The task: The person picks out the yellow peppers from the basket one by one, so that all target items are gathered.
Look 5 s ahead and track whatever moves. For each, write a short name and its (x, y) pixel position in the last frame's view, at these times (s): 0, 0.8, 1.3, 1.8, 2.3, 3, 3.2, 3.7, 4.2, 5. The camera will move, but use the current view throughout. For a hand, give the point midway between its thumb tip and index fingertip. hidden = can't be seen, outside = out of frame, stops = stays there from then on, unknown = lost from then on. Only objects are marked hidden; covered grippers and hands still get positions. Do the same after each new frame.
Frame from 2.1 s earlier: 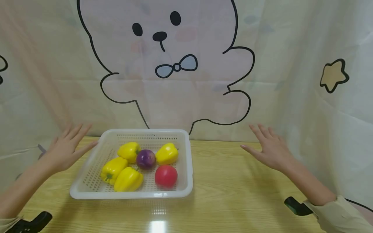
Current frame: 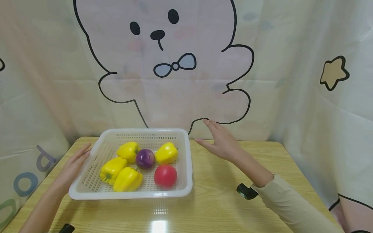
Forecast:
right hand: (203, 130) (184, 133) (176, 134) (168, 136) (163, 137) (161, 136) (161, 136) (161, 137) (162, 140) (162, 149)

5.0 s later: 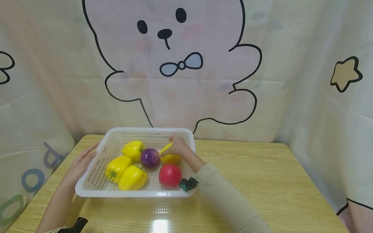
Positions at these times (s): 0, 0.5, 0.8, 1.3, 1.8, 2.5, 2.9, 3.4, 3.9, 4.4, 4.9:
yellow bell pepper: (170, 153) (170, 154) (170, 154) (169, 151) (166, 149) (165, 146) (165, 145) (167, 144) (170, 143) (174, 142) (177, 142)
right hand: (167, 149) (168, 152) (167, 152) (166, 149) (164, 146) (165, 143) (165, 143) (166, 142) (169, 141) (175, 139) (180, 139)

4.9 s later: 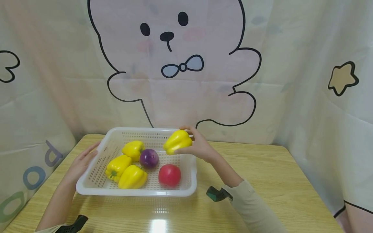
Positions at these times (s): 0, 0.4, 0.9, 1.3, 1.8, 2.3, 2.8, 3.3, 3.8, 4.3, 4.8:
yellow bell pepper: (177, 142) (180, 143) (186, 143) (189, 144) (194, 145) (198, 147) (204, 147) (209, 147) (212, 147) (214, 148) (216, 148)
right hand: (180, 140) (183, 140) (189, 141) (192, 141) (198, 142) (202, 144) (208, 144) (212, 145) (217, 145) (221, 146) (223, 146)

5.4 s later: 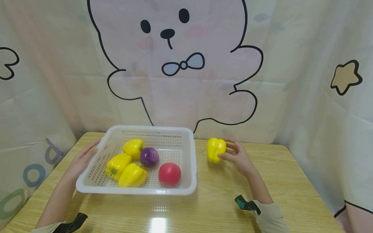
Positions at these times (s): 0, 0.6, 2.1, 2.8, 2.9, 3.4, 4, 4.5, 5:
right hand: (224, 147) (223, 150) (226, 151) (231, 148) (232, 148) (234, 146) (233, 142) (230, 142) (228, 140)

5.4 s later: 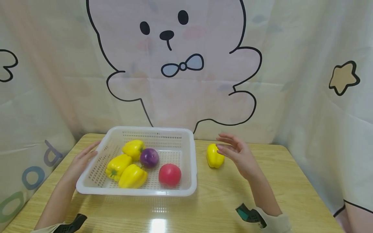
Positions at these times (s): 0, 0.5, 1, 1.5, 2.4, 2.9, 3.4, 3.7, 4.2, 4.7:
right hand: (222, 142) (212, 138) (199, 134) (184, 132) (162, 136) (152, 137) (146, 141) (141, 145) (136, 156) (139, 163)

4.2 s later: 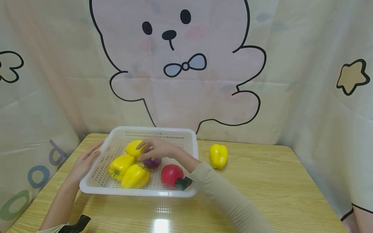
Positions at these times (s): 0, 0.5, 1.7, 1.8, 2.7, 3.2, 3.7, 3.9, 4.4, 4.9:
yellow bell pepper: (135, 177) (135, 177) (135, 177) (135, 177) (135, 173) (137, 169) (138, 165) (139, 164) (140, 164) (145, 161)
purple onion: (152, 159) (154, 159) (161, 153) stops
right hand: (139, 156) (141, 163) (136, 174) (135, 173) (135, 168) (139, 163) (140, 159) (141, 158) (142, 158) (147, 154)

